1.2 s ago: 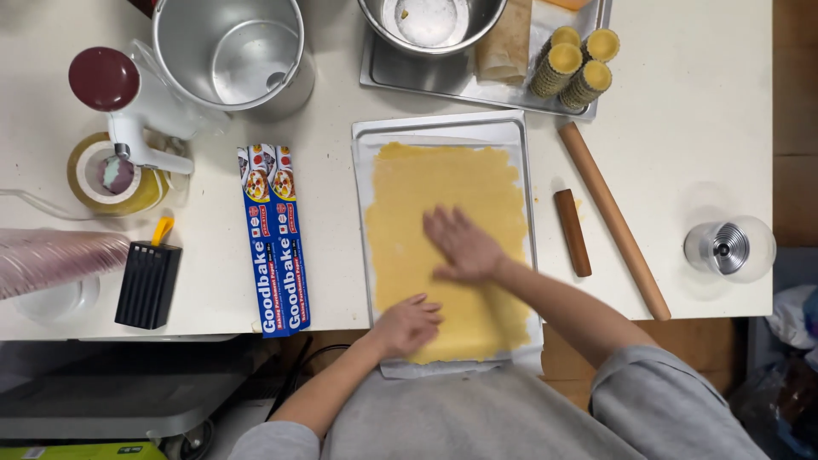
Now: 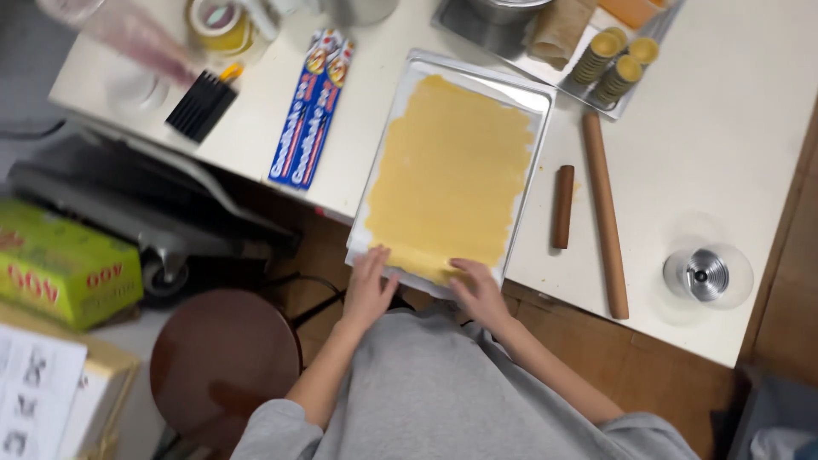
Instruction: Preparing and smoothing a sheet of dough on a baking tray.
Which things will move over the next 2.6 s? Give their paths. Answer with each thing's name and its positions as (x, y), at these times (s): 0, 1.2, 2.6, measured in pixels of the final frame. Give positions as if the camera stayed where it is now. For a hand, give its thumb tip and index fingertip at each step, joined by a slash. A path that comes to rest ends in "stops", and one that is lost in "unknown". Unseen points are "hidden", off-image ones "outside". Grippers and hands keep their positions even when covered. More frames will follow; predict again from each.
yellow dough sheet on parchment paper: (447, 179) (435, 192) (428, 215)
left hand: (398, 279)/(387, 249) (372, 91)/(370, 82) (403, 91)/(402, 92)
right hand: (449, 285)/(451, 264) (531, 137)/(534, 135) (516, 134)/(519, 132)

